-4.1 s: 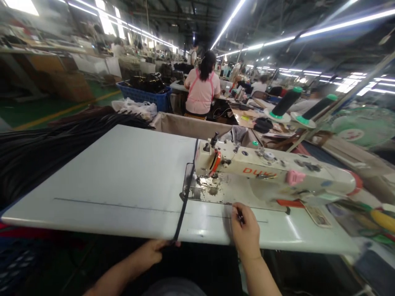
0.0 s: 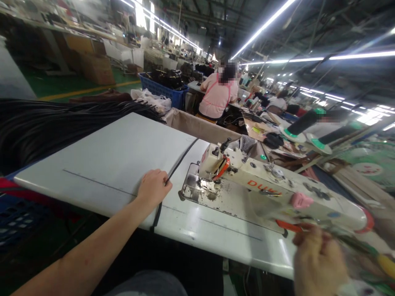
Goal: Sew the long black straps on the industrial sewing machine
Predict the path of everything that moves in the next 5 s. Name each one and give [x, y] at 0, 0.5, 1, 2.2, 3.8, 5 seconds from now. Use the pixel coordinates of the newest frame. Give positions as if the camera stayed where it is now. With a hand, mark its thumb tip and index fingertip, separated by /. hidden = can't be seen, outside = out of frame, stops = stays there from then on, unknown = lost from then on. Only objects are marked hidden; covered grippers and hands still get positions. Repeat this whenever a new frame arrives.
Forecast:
long black strap: [168, 178] [160, 183] [163, 184] [172, 181] [167, 190] [175, 188]
pink thread snips: hidden [202, 204] [198, 193] [192, 203] [182, 198] [176, 219]
left hand: [168, 181]/[166, 184] [163, 185]/[160, 184] [162, 194]/[164, 185] [173, 189]/[175, 181] [170, 195]/[167, 192] [178, 193]/[176, 192]
right hand: [317, 225]/[302, 223] [202, 209]/[203, 208] [197, 198]/[200, 200] [198, 205]/[193, 206] [183, 201]/[183, 204] [178, 217]/[173, 226]

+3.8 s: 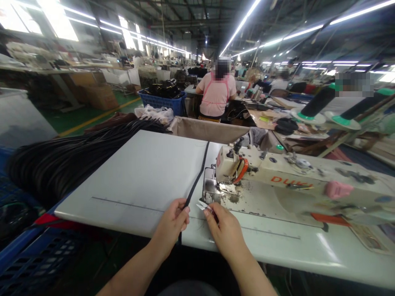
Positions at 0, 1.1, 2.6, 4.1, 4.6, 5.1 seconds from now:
long black strap: [188, 201] [196, 199] [217, 196] stops
pink thread snips: [205, 206] [204, 230] [226, 219] [217, 214] stops
left hand: [192, 206]/[189, 203] [200, 204]/[198, 202] [215, 212]/[213, 189] [215, 202]/[215, 188] stops
right hand: [206, 209]/[207, 213] [205, 228]/[202, 238] [224, 220]/[219, 210] [218, 214]/[219, 200] [219, 215]/[219, 200] [220, 211]/[219, 199]

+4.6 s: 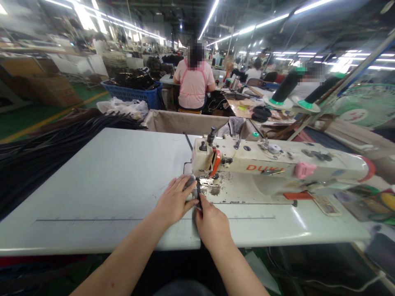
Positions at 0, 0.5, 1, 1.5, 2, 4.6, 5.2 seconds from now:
long black strap: [199, 191] [198, 191] [199, 193] [199, 196] [200, 196] [178, 183] [156, 209]
pink thread snips: [199, 209] [198, 207] [201, 211] [202, 231] [199, 229] [200, 233] [197, 210]
left hand: [195, 199]/[195, 182] [194, 199]/[194, 182] [191, 197]/[197, 187] stops
right hand: [200, 209]/[200, 194] [201, 206]/[200, 193] [203, 212]/[203, 196] [203, 230]/[202, 208] [204, 230]/[202, 208] [206, 233]/[202, 210] [202, 213]/[200, 196]

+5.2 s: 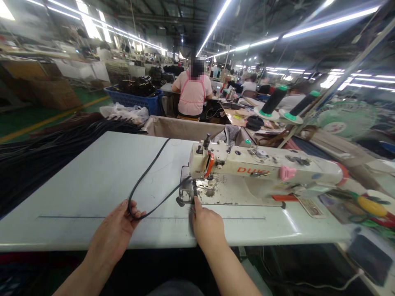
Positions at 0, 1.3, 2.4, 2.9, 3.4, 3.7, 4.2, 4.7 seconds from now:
long black strap: [154, 208] [150, 241] [135, 239] [138, 235] [141, 235] [133, 233] [196, 204] [196, 204]
pink thread snips: [193, 210] [178, 213] [167, 215] [157, 224] [160, 220] [177, 220] [216, 205] [248, 181]
left hand: [130, 202]/[133, 204] [143, 230]/[147, 221] [141, 238]/[143, 218] [139, 237]/[149, 224] [142, 239]/[152, 223] [131, 241]/[137, 218] [174, 213]/[179, 193] [136, 183]/[123, 169]
right hand: [197, 213]/[196, 197] [176, 217]/[176, 218] [160, 216]/[162, 223] [157, 227]/[159, 237] [161, 221]/[162, 230] [174, 221]/[178, 231] [217, 211]/[212, 212] [260, 186]/[259, 186]

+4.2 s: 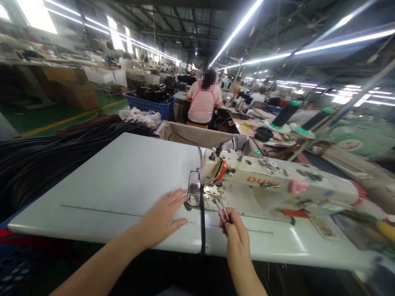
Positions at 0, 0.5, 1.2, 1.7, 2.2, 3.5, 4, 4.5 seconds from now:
long black strap: [202, 210] [202, 210] [202, 210] [201, 217] [202, 221] [203, 225] stops
pink thread snips: [223, 212] [256, 192] stops
left hand: [182, 216]/[188, 197] [147, 183]/[137, 169] [162, 198]/[165, 188] [188, 200]/[195, 195] [195, 206]/[203, 197] [199, 210]/[202, 207] [200, 208]/[205, 201] [200, 210]/[203, 207]
right hand: [224, 218]/[220, 219] [269, 198]/[268, 197] [259, 194]/[260, 186] [198, 274]/[195, 272] [197, 269]/[193, 263] [202, 279]/outside [203, 276]/outside unknown

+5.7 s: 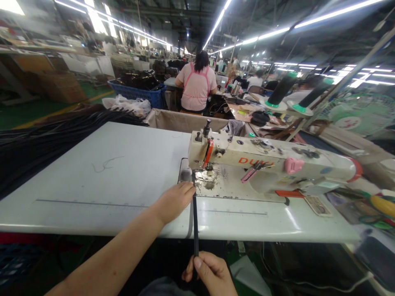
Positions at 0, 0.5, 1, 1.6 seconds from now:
right hand: [193, 256]/[185, 280] [192, 257]/[184, 283] [190, 265]/[183, 280] [192, 249]/[190, 257]

